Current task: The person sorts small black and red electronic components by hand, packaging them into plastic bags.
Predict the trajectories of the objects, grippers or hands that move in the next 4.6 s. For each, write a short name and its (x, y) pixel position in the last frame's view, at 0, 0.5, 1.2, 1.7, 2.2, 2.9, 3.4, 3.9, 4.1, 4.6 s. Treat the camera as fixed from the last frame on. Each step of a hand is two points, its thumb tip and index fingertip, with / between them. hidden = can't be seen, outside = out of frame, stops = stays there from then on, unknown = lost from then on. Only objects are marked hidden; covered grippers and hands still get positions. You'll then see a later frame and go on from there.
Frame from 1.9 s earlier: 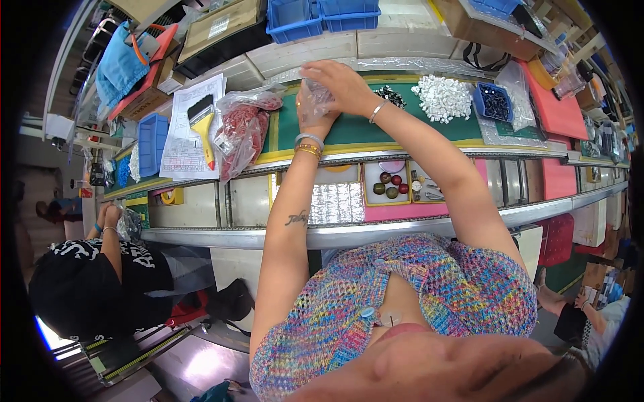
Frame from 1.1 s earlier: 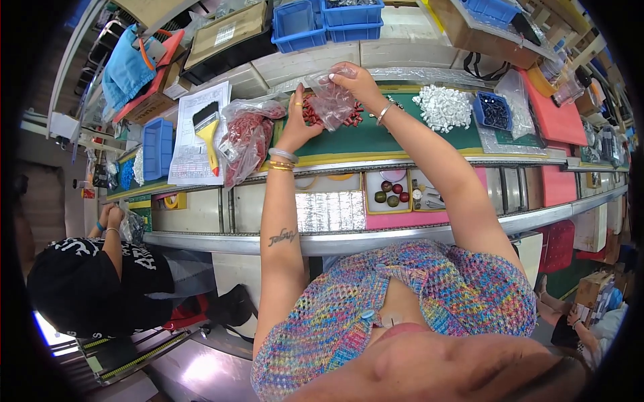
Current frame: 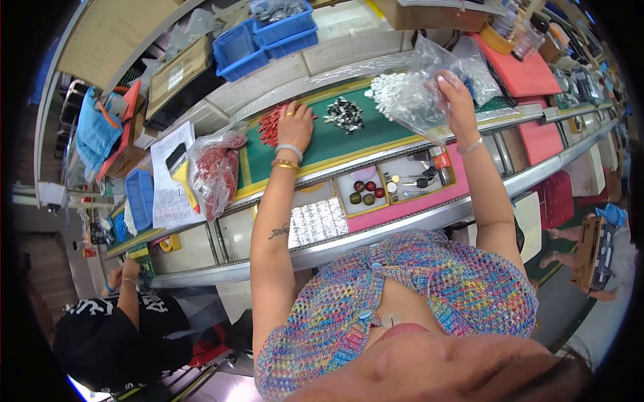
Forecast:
small clear plastic bag: (428, 92) (551, 194) (479, 306) (488, 270) (461, 272) (471, 271) hidden hidden hidden hidden
large labeled clear bag of red components: (213, 176) (213, 176) (213, 176) (213, 176) (213, 176) (213, 176) (213, 176) (213, 176) (182, 134) (192, 144)
left hand: (312, 121)/(311, 110) (292, 121)/(294, 116) (320, 123)/(318, 111) (319, 219)/(331, 213) (258, 191)/(278, 190) (273, 195)/(284, 193) (278, 207)/(295, 203) (228, 170)/(226, 164) (199, 145)/(179, 137) (191, 155)/(170, 149)
right hand: (440, 81)/(431, 76) (561, 206)/(559, 199) (481, 312)/(485, 312) (485, 266)/(492, 264) (453, 259)/(450, 259) (442, 267)/(447, 267) (506, 272)/(512, 267) (343, 123)/(332, 118) (261, 132)/(252, 127) (190, 132)/(190, 130)

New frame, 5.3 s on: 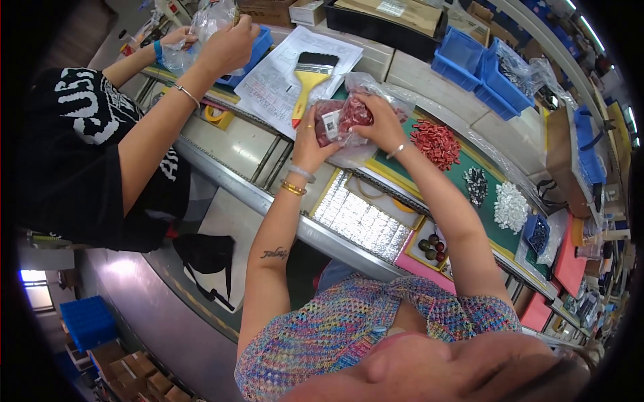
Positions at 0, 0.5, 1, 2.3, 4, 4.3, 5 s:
small clear bag of red components: hidden (358, 143) (363, 156) (411, 132) (470, 242) (461, 250) (459, 178)
left hand: (341, 145)/(316, 106) (339, 144)/(326, 107) (341, 134)/(354, 109) (355, 131)/(329, 101) (458, 243)/(455, 245) (464, 233)/(447, 245) (425, 196)/(416, 141)
right hand: (355, 130)/(359, 98) (362, 135)/(364, 122) (362, 143)/(370, 144) (434, 113)/(425, 121) (453, 266)/(455, 267) (461, 268)/(453, 267) (485, 178)/(470, 172)

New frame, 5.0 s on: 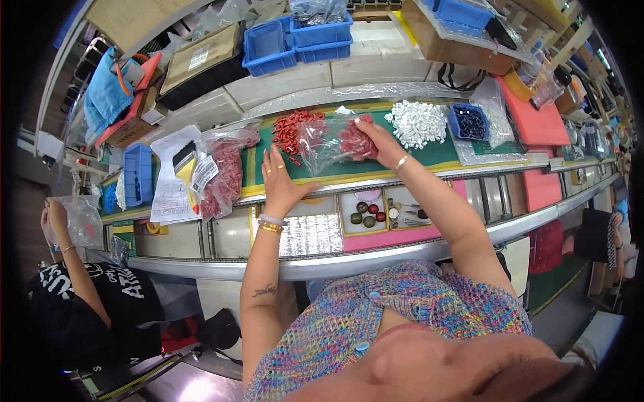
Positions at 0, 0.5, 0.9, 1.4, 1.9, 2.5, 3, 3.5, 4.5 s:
small clear bag of red components: (337, 141) (301, 130) (287, 119) (316, 106) (331, 122) (292, 115) (283, 115) (287, 102) (514, 314)
left hand: (318, 180)/(275, 144) (323, 155)/(269, 132) (319, 145)/(265, 131) (304, 145)/(266, 134) (319, 133)/(314, 127) (287, 136)/(285, 133) (288, 134)/(287, 128) (287, 135)/(281, 124) (335, 154)/(323, 120)
right hand: (360, 121)/(347, 127) (306, 99)/(313, 102) (273, 95)/(285, 96) (353, 74)/(341, 80) (377, 120)/(362, 123) (315, 90)/(321, 90) (295, 97)/(298, 89) (315, 102)/(313, 98) (504, 330)/(503, 331)

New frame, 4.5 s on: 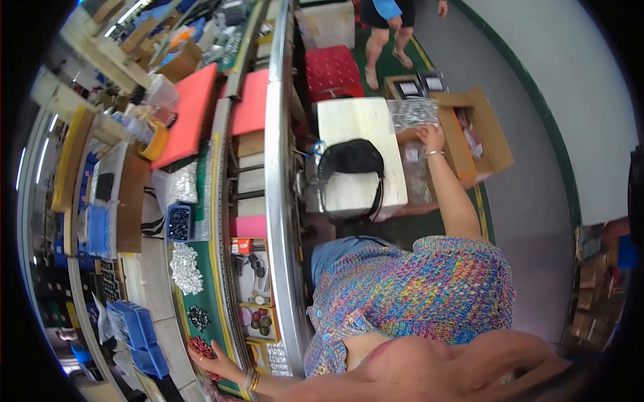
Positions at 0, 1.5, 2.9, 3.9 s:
large labeled clear bag of red components: hidden (214, 400) outside (219, 360)
left hand: (209, 337)/(185, 341) (226, 387)/outside outside/(216, 391) (253, 362)/(224, 355)
right hand: (431, 126)/(432, 125) (187, 319)/(160, 305) (229, 391)/(221, 395) (231, 363)/(223, 361)

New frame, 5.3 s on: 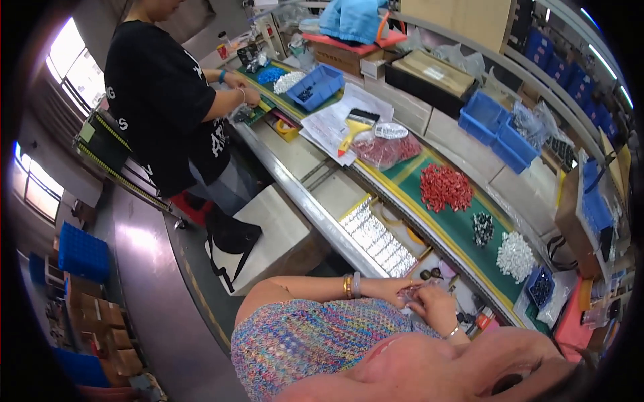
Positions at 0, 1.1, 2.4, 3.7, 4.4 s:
large labeled clear bag of red components: (413, 299) hidden (443, 245) (452, 270) (519, 253)
left hand: (406, 309)/(431, 283) (413, 309)/(419, 294) (418, 266)/(426, 247) (492, 215)/(493, 213) (488, 263)/(495, 252)
right hand: (412, 306)/(419, 298) (409, 294)/(418, 301) (463, 265)/(464, 245) (468, 263)/(453, 251) (516, 267)/(510, 254)

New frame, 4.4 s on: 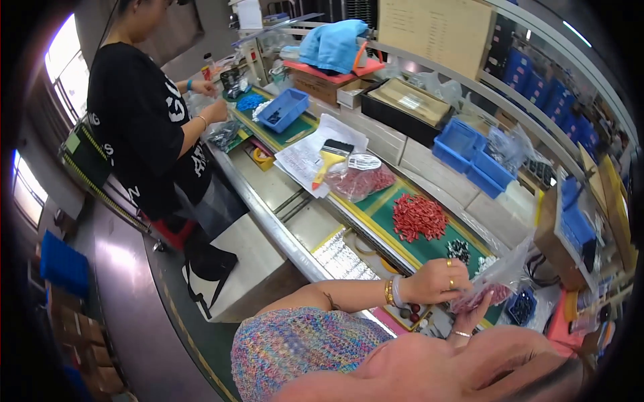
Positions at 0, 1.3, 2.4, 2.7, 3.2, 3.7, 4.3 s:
large labeled clear bag of red components: (493, 283) (477, 272) (469, 281) (467, 273) (469, 277) (462, 280) (478, 316)
left hand: (462, 296)/(468, 286) (453, 274)/(452, 260) (445, 249)/(447, 238) (447, 256)/(449, 246) (451, 278)/(459, 263) (444, 288)/(464, 263) (400, 246)/(396, 211)
right hand: (492, 294)/(486, 283) (485, 296)/(489, 288) (483, 300)/(485, 294) (481, 299)/(483, 292) (476, 300)/(478, 293) (462, 301)/(459, 291) (487, 321)/(480, 300)

